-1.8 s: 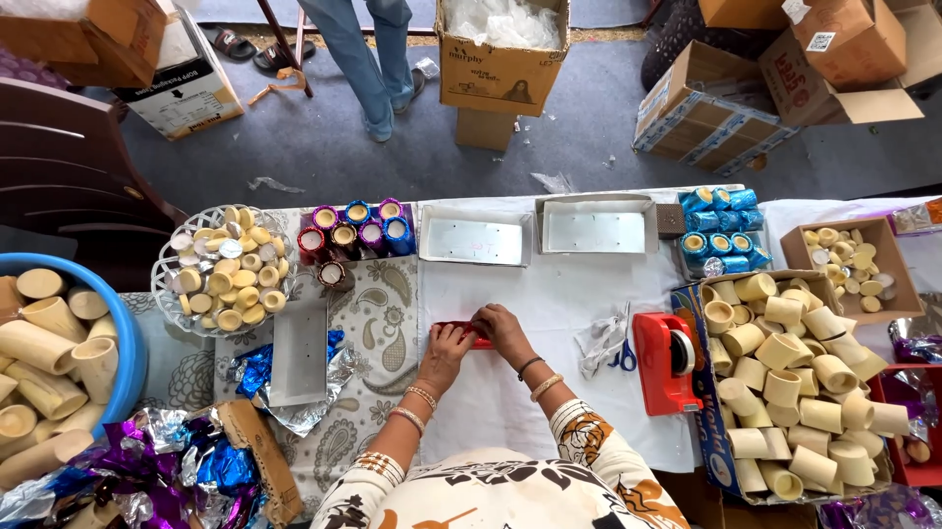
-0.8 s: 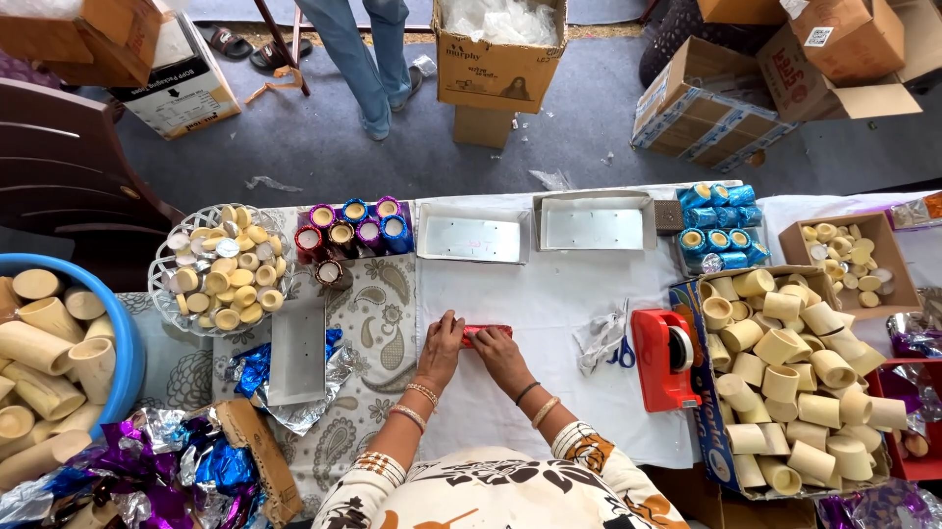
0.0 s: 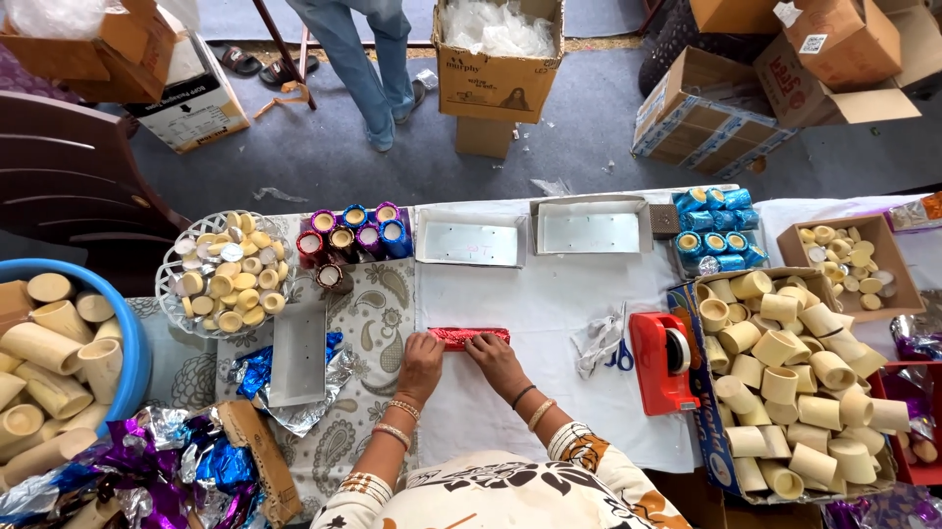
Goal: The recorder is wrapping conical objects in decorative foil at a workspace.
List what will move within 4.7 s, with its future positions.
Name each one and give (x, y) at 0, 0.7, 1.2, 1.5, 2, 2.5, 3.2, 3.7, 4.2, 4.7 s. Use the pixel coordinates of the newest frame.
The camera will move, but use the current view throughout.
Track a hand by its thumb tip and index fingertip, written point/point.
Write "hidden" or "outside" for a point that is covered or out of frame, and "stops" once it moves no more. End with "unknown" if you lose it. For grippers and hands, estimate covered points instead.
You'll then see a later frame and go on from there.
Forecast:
left hand: (439, 349)/(441, 342) (457, 351)/(467, 334) stops
right hand: (481, 355)/(471, 343) (505, 382)/(491, 364) (683, 396)/(688, 388) (699, 387)/(699, 381) (687, 383)/(687, 386) (685, 403)/(696, 404) (574, 401)/(574, 392) (484, 335)/(482, 334) (478, 336)/(481, 335) (493, 349)/(507, 328)

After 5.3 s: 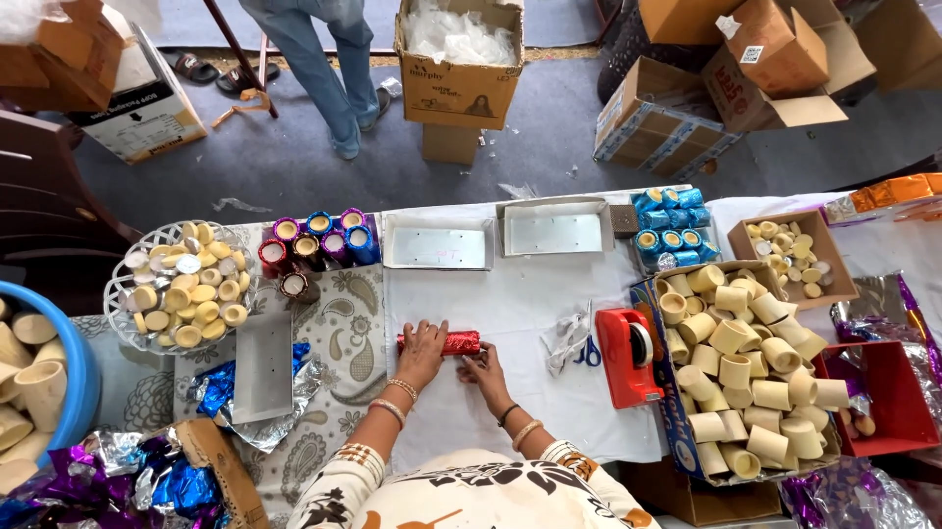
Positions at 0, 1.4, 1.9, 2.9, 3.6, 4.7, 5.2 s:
left hand: (439, 356)/(445, 323) (441, 358)/(444, 339) (442, 352)/(443, 345) (440, 352)/(443, 343) (448, 365)/(452, 353) stops
right hand: (465, 357)/(474, 342) (456, 363)/(455, 340) (450, 358)/(452, 337) (454, 349)/(456, 340) (454, 356)/(455, 352) (514, 367)/(509, 352) (664, 389)/(675, 386)

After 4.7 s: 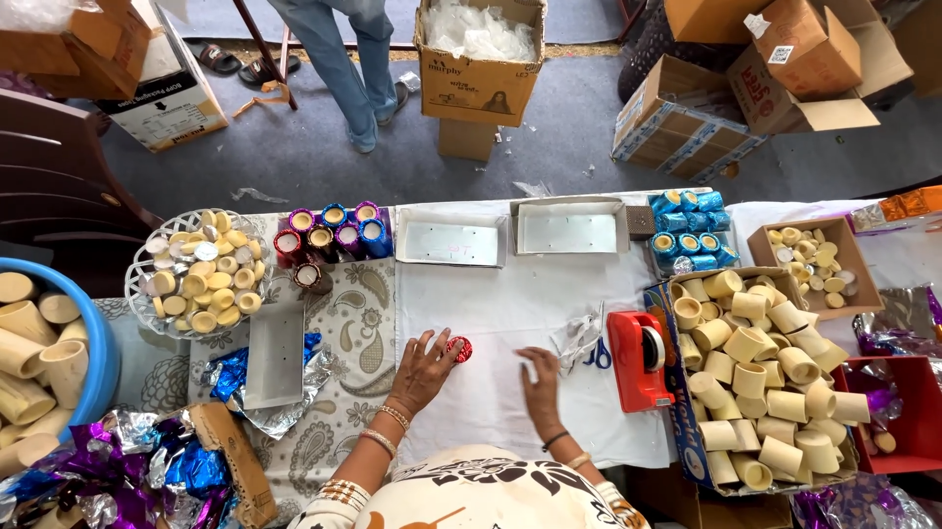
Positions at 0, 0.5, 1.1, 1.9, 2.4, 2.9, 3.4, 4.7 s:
right hand: (522, 366)/(518, 351) (674, 394)/(686, 391) (674, 388)/(682, 386) (664, 387)/(670, 388) (671, 400)/(687, 397) (640, 415)/(641, 417) (491, 358)/(492, 359) (468, 353)/(471, 341)

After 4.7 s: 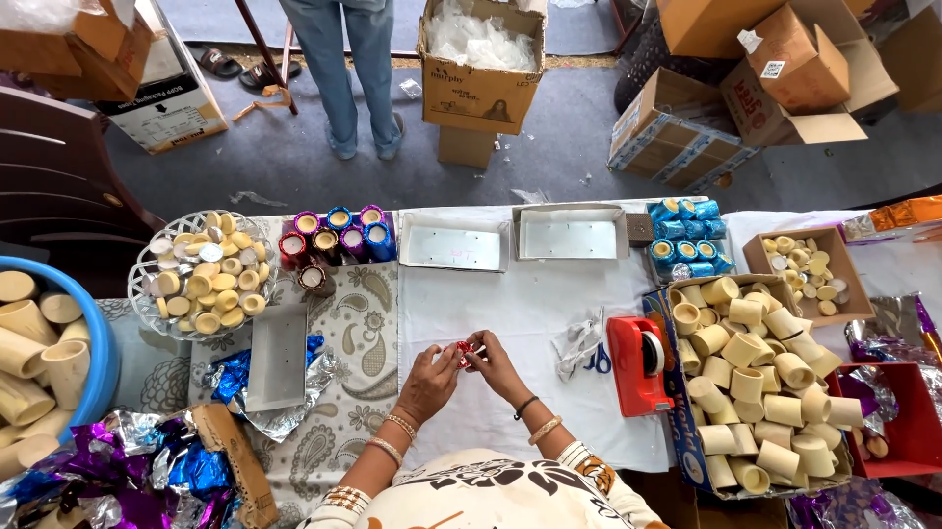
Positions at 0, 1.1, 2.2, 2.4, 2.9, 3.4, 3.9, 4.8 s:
red foil-wrapped tube: (464, 353) (457, 344) stops
left hand: (455, 372)/(458, 349) (458, 376)/(453, 340) (437, 349)/(431, 332) (436, 347)/(434, 330) (412, 321)/(409, 302) (460, 341)/(446, 318) (450, 356)/(438, 328) (442, 353)/(438, 317)
right hand: (466, 353)/(470, 341) (461, 354)/(473, 315) (455, 354)/(454, 340) (444, 357)/(446, 341) (450, 352)/(449, 342) (463, 340)/(461, 337) (528, 339)/(533, 340) (487, 349)/(485, 336)

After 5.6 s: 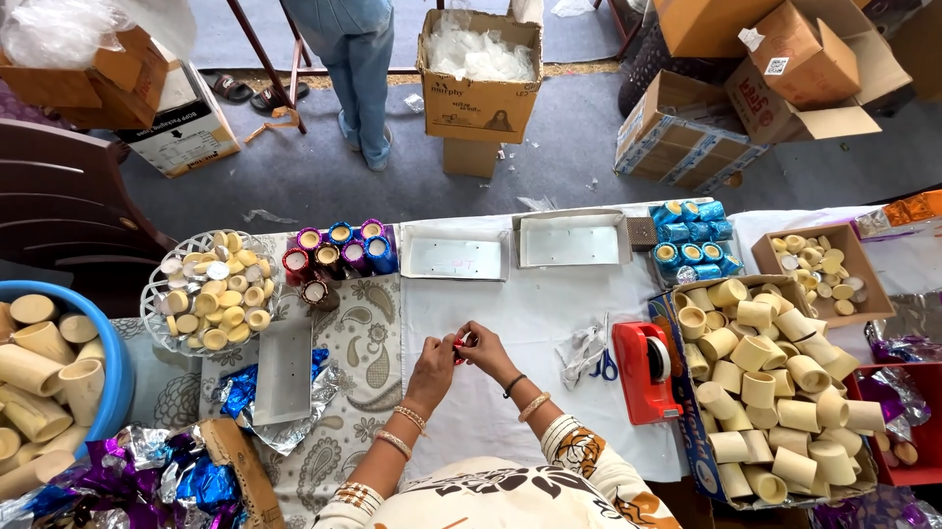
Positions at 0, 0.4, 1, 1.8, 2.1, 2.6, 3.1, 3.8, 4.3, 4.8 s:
left hand: (452, 356)/(453, 337) (455, 373)/(451, 342) (451, 364)/(456, 347) (454, 356)/(453, 352) (456, 352)/(453, 350) (446, 340)/(442, 328) (455, 347)/(450, 347) (447, 357)/(443, 341) (448, 363)/(446, 354) (448, 368)/(447, 352)
right hand: (456, 346)/(459, 339) (456, 347)/(460, 337) (461, 343)/(461, 337) (455, 345)/(456, 339) (465, 367)/(466, 355) (461, 365)/(455, 354) (465, 348)/(463, 337) (456, 342)/(460, 338) (461, 342)/(463, 331) (460, 365)/(455, 356)

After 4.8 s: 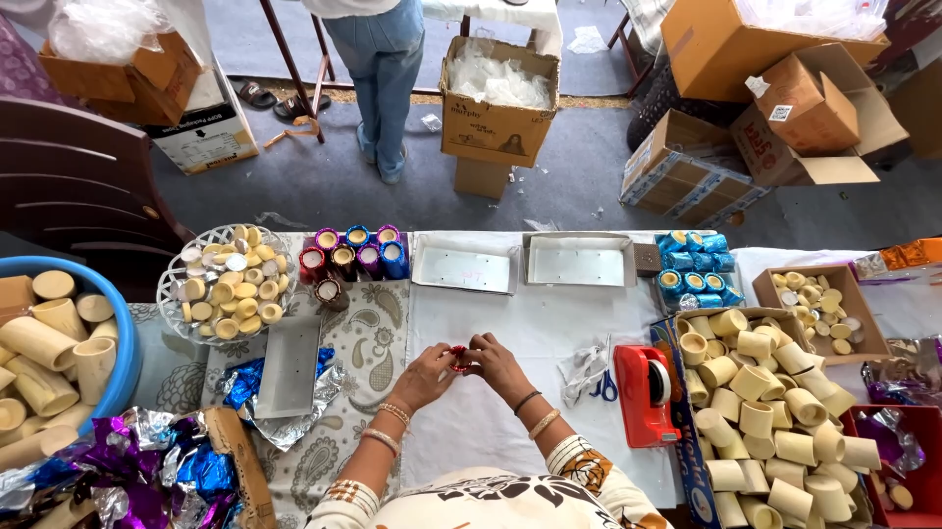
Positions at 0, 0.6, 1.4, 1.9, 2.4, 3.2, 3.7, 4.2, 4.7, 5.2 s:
left hand: (454, 373)/(454, 357) (459, 357)/(458, 356) (456, 354)/(457, 352) (458, 344)/(462, 341) (459, 369)/(463, 353) (456, 345)/(450, 342) (457, 344)/(452, 345) (461, 342)/(459, 345) (459, 337)/(460, 325) (448, 356)/(453, 353)
right hand: (467, 371)/(462, 362) (464, 371)/(465, 363) (463, 352)/(466, 349) (466, 347)/(471, 341) (472, 370)/(467, 355) (466, 363)/(468, 357) (466, 364)/(468, 357) (470, 365)/(469, 357) (468, 363)/(468, 354) (467, 362)/(466, 346)

